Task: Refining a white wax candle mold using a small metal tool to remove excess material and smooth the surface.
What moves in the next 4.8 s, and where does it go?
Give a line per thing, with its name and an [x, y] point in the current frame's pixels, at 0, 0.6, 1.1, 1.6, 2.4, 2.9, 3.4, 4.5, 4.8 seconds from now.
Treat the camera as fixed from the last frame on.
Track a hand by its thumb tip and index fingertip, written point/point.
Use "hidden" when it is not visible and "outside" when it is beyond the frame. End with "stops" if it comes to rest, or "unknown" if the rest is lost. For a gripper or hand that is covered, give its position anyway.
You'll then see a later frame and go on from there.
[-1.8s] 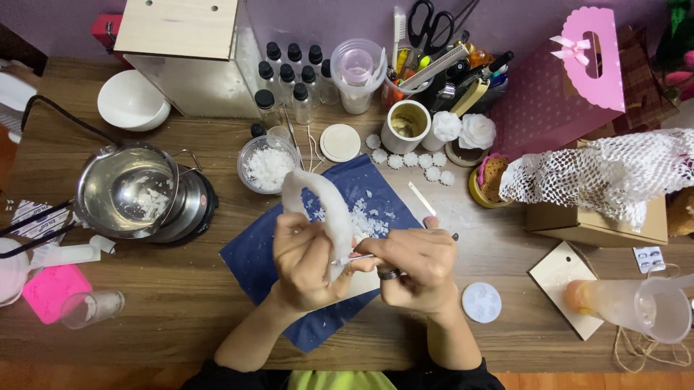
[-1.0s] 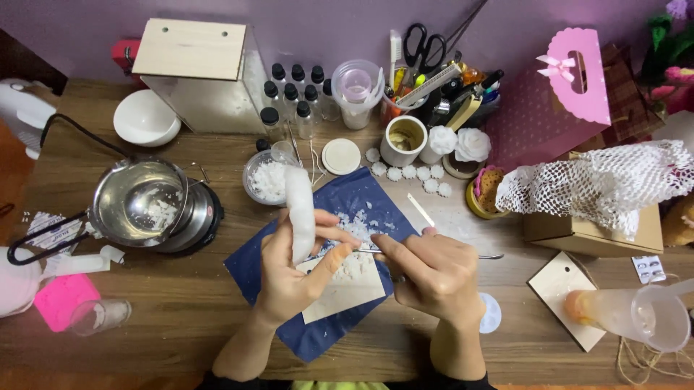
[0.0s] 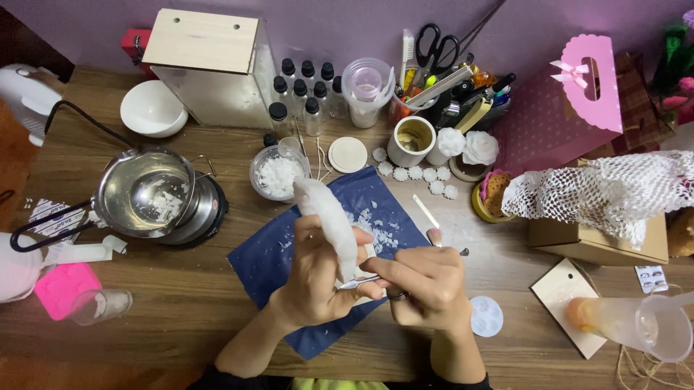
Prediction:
white wax ring mold: [333, 222] [342, 226] [329, 219] [328, 224] [342, 220] [348, 218] [353, 222] [329, 221] [333, 223]
left hand: [376, 299]/[361, 253] [379, 282]/[376, 281] [374, 290]/[357, 252] [372, 306]/[352, 254] [378, 295]/[354, 253] [379, 285]/[364, 262] [377, 273]/[371, 271] [377, 302]/[358, 242] [379, 299]/[361, 253]
right hand: [402, 273]/[368, 264] [394, 274]/[369, 262] [379, 273]/[362, 277] [377, 275]/[360, 280] [387, 268]/[364, 269] [394, 267]/[367, 262] [394, 257]/[373, 255] [394, 276]/[369, 275] [397, 279]/[367, 275]

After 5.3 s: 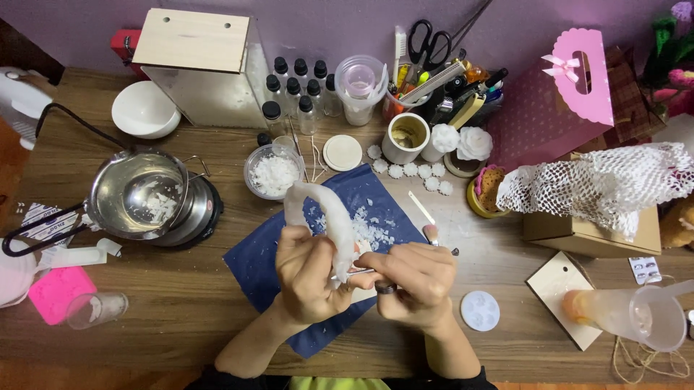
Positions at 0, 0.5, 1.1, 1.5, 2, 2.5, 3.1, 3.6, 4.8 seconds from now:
white wax ring mold: [335, 219] [329, 208] [343, 207] [343, 197] [322, 202] [316, 204] [330, 216] [344, 224] [337, 207]
thin metal carving tool: [364, 271] [361, 258] [396, 251] [416, 258] [376, 254] [362, 260] [366, 273] [364, 263] [377, 273]
left hand: [368, 287]/[353, 254] [376, 268]/[351, 232] [375, 304]/[360, 250] [376, 260]/[357, 230] [369, 300]/[348, 200] [366, 281]/[342, 195] [372, 291]/[351, 244] [381, 283]/[358, 258] [360, 289]/[356, 250]
right hand: [389, 270]/[361, 261] [378, 257]/[360, 251] [371, 275]/[376, 247] [393, 251]/[389, 246] [382, 258]/[370, 249] [375, 262]/[359, 257] [374, 270]/[361, 276] [387, 272]/[366, 265] [389, 281]/[380, 262]

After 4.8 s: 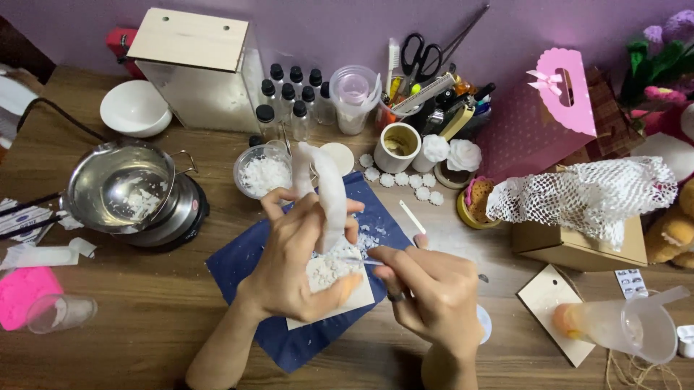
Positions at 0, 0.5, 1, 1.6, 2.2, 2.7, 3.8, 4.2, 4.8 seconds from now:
white wax ring mold: [331, 193] [329, 197] [315, 193] [321, 198] [312, 207] [322, 200] [337, 200] [339, 210] [329, 205]
thin metal carving tool: [371, 262] [354, 261] [346, 270] [349, 268] [348, 269] [355, 263] [354, 248] stops
left hand: [353, 279]/[349, 239] [367, 283]/[343, 229] [360, 288]/[346, 219] [364, 299]/[343, 235] [369, 291]/[341, 230] [369, 283]/[331, 241] [364, 262]/[344, 248] [369, 257]/[344, 248] [366, 253]/[344, 237]
right hand: [385, 269]/[375, 252] [370, 263]/[357, 255] [362, 275]/[349, 267] [361, 269]/[348, 268] [380, 272]/[356, 273] [378, 264]/[354, 265] [364, 247]/[353, 258] [371, 247]/[356, 256] [377, 254]/[356, 258]

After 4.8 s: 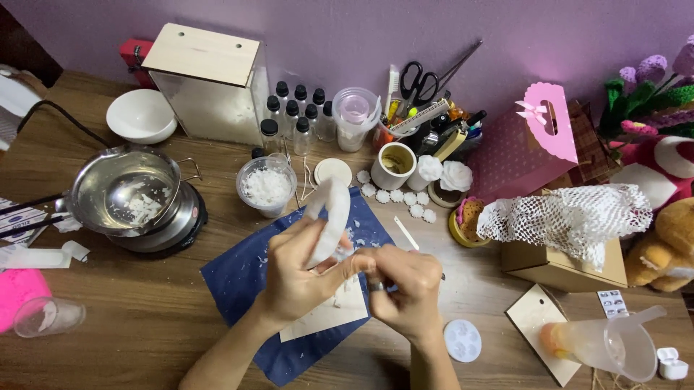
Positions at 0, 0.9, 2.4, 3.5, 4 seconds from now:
white wax ring mold: [334, 216] [343, 211] [330, 205] [351, 218] [346, 219]
thin metal carving tool: [354, 253] [358, 268] [385, 248] [358, 275] [353, 265]
left hand: [368, 261]/[347, 247] [371, 281]/[346, 236] [351, 245]/[339, 233] [375, 289]/[346, 258] [366, 272]/[346, 255]
right hand: [377, 264]/[357, 267] [368, 263]/[355, 268] [397, 259]/[386, 247] [370, 274]/[356, 277] [377, 265]/[353, 265]

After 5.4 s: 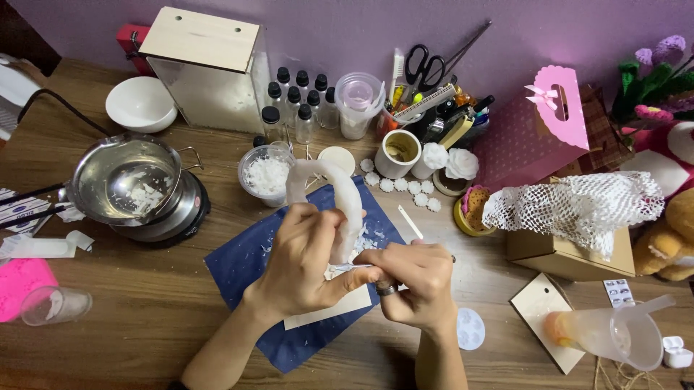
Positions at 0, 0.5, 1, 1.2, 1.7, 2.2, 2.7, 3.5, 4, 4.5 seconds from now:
white wax ring mold: [346, 199] [355, 200] [325, 185] [334, 192] [336, 191] [314, 203] [335, 207] [343, 212] [337, 193] [333, 203]
thin metal carving tool: [360, 266] [362, 259] [372, 233] [370, 243] [366, 250] [365, 253] [365, 266] [365, 255] [361, 250] [357, 264]
left hand: [377, 278]/[349, 231] [378, 277]/[353, 235] [368, 253]/[351, 192] [372, 266]/[354, 182] [374, 263]/[353, 208] [373, 265]/[349, 231] [371, 285]/[354, 249] [366, 264]/[351, 245] [369, 264]/[355, 223] [367, 285]/[356, 213]
right hand: [391, 270]/[362, 268] [375, 258]/[363, 262] [380, 241]/[370, 243] [376, 248]/[368, 244] [378, 254]/[367, 255] [385, 257]/[368, 259] [387, 266]/[366, 271] [379, 258]/[364, 258] [367, 252]/[359, 256] [371, 261]/[354, 267]

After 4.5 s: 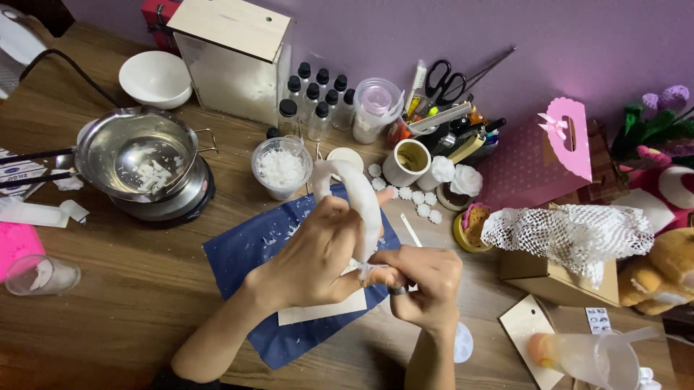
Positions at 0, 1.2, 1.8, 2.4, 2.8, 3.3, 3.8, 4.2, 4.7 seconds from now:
white wax ring mold: [363, 203] [359, 180] [372, 190] [320, 198] [321, 214] [304, 211] [295, 207] [299, 206] [312, 215]
thin metal carving tool: [377, 265] [389, 249] [412, 257] [419, 312] outside outside [340, 332] [334, 339] [332, 343]
left hand: [391, 287]/[383, 215] [399, 260]/[368, 202] [393, 237]/[363, 218] [333, 235]/[319, 223] [311, 251]/[302, 243] [318, 258]/[296, 238] [318, 252]/[293, 234] [324, 249]/[296, 234] [347, 260]/[318, 246]
right hand: [393, 264]/[373, 268] [389, 241]/[382, 253] [394, 232]/[389, 241] [385, 305]/[384, 306] outside/[380, 388] outside [320, 334]/[307, 316] [321, 328]/[313, 327] [316, 338]/[304, 332]

